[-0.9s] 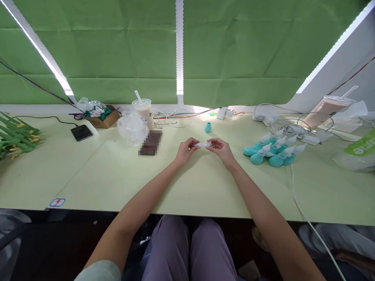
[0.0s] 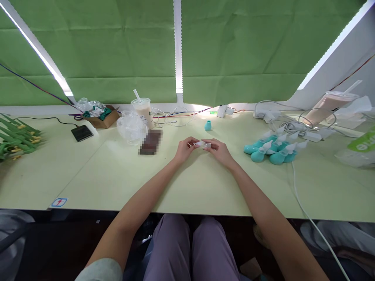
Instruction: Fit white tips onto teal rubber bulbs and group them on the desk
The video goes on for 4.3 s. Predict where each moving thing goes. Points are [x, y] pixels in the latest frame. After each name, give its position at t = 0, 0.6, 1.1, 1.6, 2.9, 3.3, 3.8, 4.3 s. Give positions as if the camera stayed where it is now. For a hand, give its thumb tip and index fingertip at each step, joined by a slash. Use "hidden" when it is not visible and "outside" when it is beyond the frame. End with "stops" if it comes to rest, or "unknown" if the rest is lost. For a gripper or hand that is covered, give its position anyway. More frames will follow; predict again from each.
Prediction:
teal rubber bulb: [208, 126] [208, 126] [208, 126] [208, 126] [203, 144] [203, 147] [200, 150] [201, 151]
white pointed tip: [206, 145] [206, 148] [210, 151] [209, 151] [227, 140] [221, 141] [215, 148] [212, 150]
small white connector piece: [200, 144] [200, 148] [204, 151] [206, 150] [221, 141] [216, 143] [210, 149] [208, 151]
left hand: [199, 145]/[199, 143] [200, 149]/[199, 150] [201, 151]/[202, 152] [204, 152]/[204, 146] [203, 148]/[203, 142] [203, 151]/[203, 145] [204, 153]/[202, 149] [204, 154]/[202, 150]
right hand: [204, 148]/[202, 141] [203, 150]/[203, 146] [206, 153]/[205, 147] [204, 155]/[200, 151] [215, 140]/[216, 138] [214, 141]/[212, 139] [211, 149]/[207, 146] [208, 151]/[205, 148]

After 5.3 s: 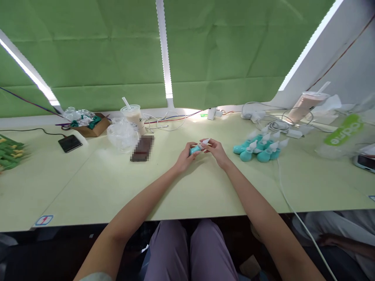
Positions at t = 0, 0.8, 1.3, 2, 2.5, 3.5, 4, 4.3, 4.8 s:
teal rubber bulb: [195, 150] [223, 143] [229, 144] [238, 128] stops
white pointed tip: [206, 143] [228, 133] [235, 133] [247, 133] [247, 133] hidden hidden hidden hidden
small white connector piece: [202, 145] [226, 137] [232, 135] [244, 131] [244, 131] hidden hidden hidden hidden
teal bulb with white tip: hidden hidden hidden hidden hidden [246, 163] [246, 149] [245, 146] [238, 149]
left hand: [198, 150]/[197, 145] [198, 153]/[199, 152] [199, 154]/[200, 156] [199, 155]/[200, 157] [200, 156]/[200, 157] [253, 181]/[253, 185] [256, 152]/[255, 142] [250, 152]/[253, 141] [236, 152]/[237, 142]
right hand: [202, 144]/[199, 140] [228, 133]/[230, 134] [231, 135]/[236, 133] [255, 151]/[255, 149] [256, 140]/[254, 139] [248, 136]/[246, 131] [281, 115]/[277, 115] [278, 117]/[273, 117] [261, 118]/[257, 119]

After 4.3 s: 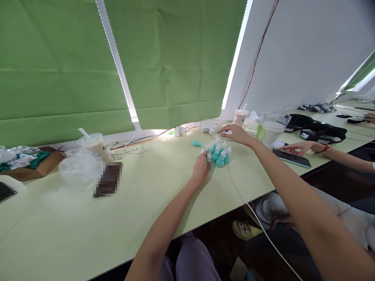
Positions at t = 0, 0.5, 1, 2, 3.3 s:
teal rubber bulb: [197, 144] [197, 144] [195, 143] [198, 152] [200, 151]
left hand: [209, 163]/[209, 154] [199, 165]/[198, 157] [159, 162]/[161, 159] [164, 165]/[168, 164] [156, 166]/[160, 165]
right hand: [220, 134]/[218, 134] [211, 135]/[209, 136] [203, 148]/[204, 145] [197, 147]/[199, 144] [165, 164]/[163, 165]

